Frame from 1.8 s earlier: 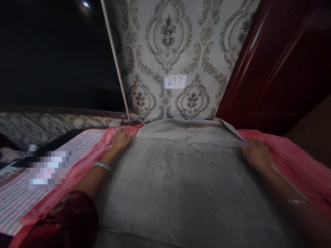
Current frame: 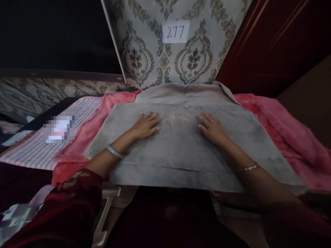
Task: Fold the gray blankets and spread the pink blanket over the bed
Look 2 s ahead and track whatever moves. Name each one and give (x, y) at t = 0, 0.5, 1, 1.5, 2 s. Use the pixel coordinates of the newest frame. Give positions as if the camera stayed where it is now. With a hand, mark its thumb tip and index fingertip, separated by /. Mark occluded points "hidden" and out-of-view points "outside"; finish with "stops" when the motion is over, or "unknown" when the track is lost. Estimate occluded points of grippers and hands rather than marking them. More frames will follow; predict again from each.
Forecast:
left hand: (157, 128)/(160, 120) (127, 145)/(124, 132) (119, 144)/(118, 135) (158, 118)/(158, 110) (153, 116)/(151, 111)
right hand: (198, 126)/(197, 118) (213, 149)/(212, 135) (221, 150)/(220, 137) (170, 119)/(170, 112) (182, 116)/(182, 111)

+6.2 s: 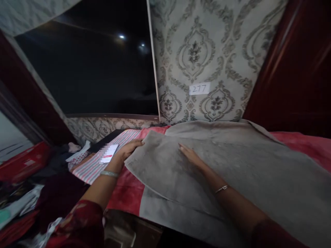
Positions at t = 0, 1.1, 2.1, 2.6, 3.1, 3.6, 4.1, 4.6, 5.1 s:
gray plush blanket with white tag: (212, 176) (231, 177) (235, 179) stops
left hand: (148, 144)/(150, 143) (186, 146)/(183, 141) (190, 152)/(185, 142) (188, 149)/(184, 141) (203, 165)/(205, 155) (203, 166)/(206, 158) (217, 163)/(220, 155) (219, 148)/(222, 142) (219, 147)/(221, 141)
right hand: (179, 147)/(177, 144) (222, 155)/(218, 147) (231, 170)/(233, 156) (238, 177)/(234, 165) (213, 179)/(211, 159) (223, 165)/(219, 155) (201, 194)/(194, 173) (204, 191)/(196, 172) (201, 194)/(194, 173)

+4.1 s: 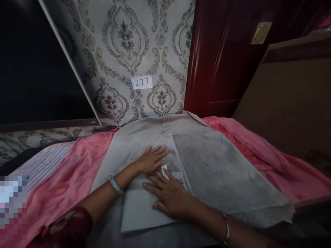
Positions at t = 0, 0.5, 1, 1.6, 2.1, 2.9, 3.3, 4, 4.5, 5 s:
left hand: (165, 163)/(169, 153) (168, 145)/(170, 138) (168, 145)/(170, 137) (147, 221)/(159, 199) (149, 229)/(160, 199) (147, 218)/(159, 199) (176, 210)/(185, 184) (175, 209)/(184, 192) (151, 221)/(164, 199) (152, 219)/(164, 202)
right hand: (150, 210)/(143, 186) (151, 207)/(144, 184) (152, 208)/(144, 185) (140, 171)/(132, 163) (140, 149)/(137, 142) (148, 159)/(143, 150) (156, 155)/(150, 147) (160, 139)/(158, 135) (134, 168)/(127, 159) (136, 149)/(132, 143)

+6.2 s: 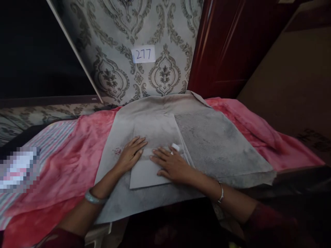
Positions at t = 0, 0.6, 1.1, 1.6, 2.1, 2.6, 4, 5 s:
left hand: (142, 150)/(148, 143) (161, 148)/(166, 145) (169, 166)/(175, 156) (167, 161)/(176, 158) (172, 162)/(176, 158) (172, 164)/(178, 153) (170, 160)/(179, 147) (160, 141)/(166, 135)
right hand: (156, 176)/(149, 161) (182, 159)/(179, 156) (177, 165)/(183, 173) (177, 173)/(182, 182) (178, 178)/(172, 173) (190, 182)/(182, 177) (270, 152)/(269, 156) (247, 139)/(246, 141)

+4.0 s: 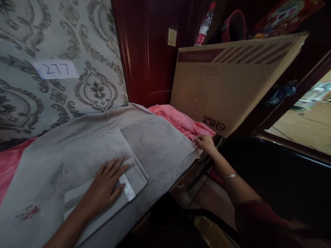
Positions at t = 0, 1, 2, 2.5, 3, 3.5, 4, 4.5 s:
gray plush blanket with white tag: (132, 155) (134, 162) (112, 171) (115, 168) (113, 170) (118, 168) (117, 167) (115, 169)
left hand: (123, 184)/(128, 165) (100, 169)/(109, 158) (80, 149)/(84, 136) (83, 156)/(81, 156) (80, 159)/(73, 151) (79, 165)/(76, 149) (87, 180)/(79, 161) (80, 194)/(84, 169)
right hand: (193, 140)/(193, 143) (176, 137)/(177, 138) (97, 209)/(72, 212) (91, 215)/(77, 223) (125, 173)/(122, 167) (138, 150)/(137, 146) (135, 159)/(137, 146) (136, 198)/(124, 184)

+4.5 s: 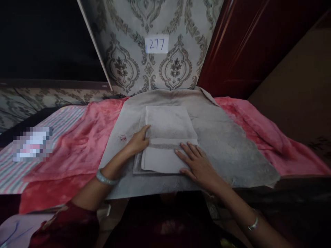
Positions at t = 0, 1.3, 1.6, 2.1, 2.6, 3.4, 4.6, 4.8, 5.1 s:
left hand: (145, 141)/(150, 126) (169, 115)/(168, 109) (174, 132)/(173, 130) (186, 165)/(198, 155) (185, 164)/(197, 155) (165, 170)/(177, 162) (169, 172)/(181, 153) (169, 175)/(181, 155) (170, 170)/(181, 155)
right hand: (180, 169)/(175, 153) (165, 164)/(157, 146) (187, 134)/(178, 133) (173, 121)/(169, 114) (175, 112)/(172, 109) (145, 123)/(141, 117) (163, 128)/(157, 120) (163, 119)/(160, 113) (164, 114)/(162, 109)

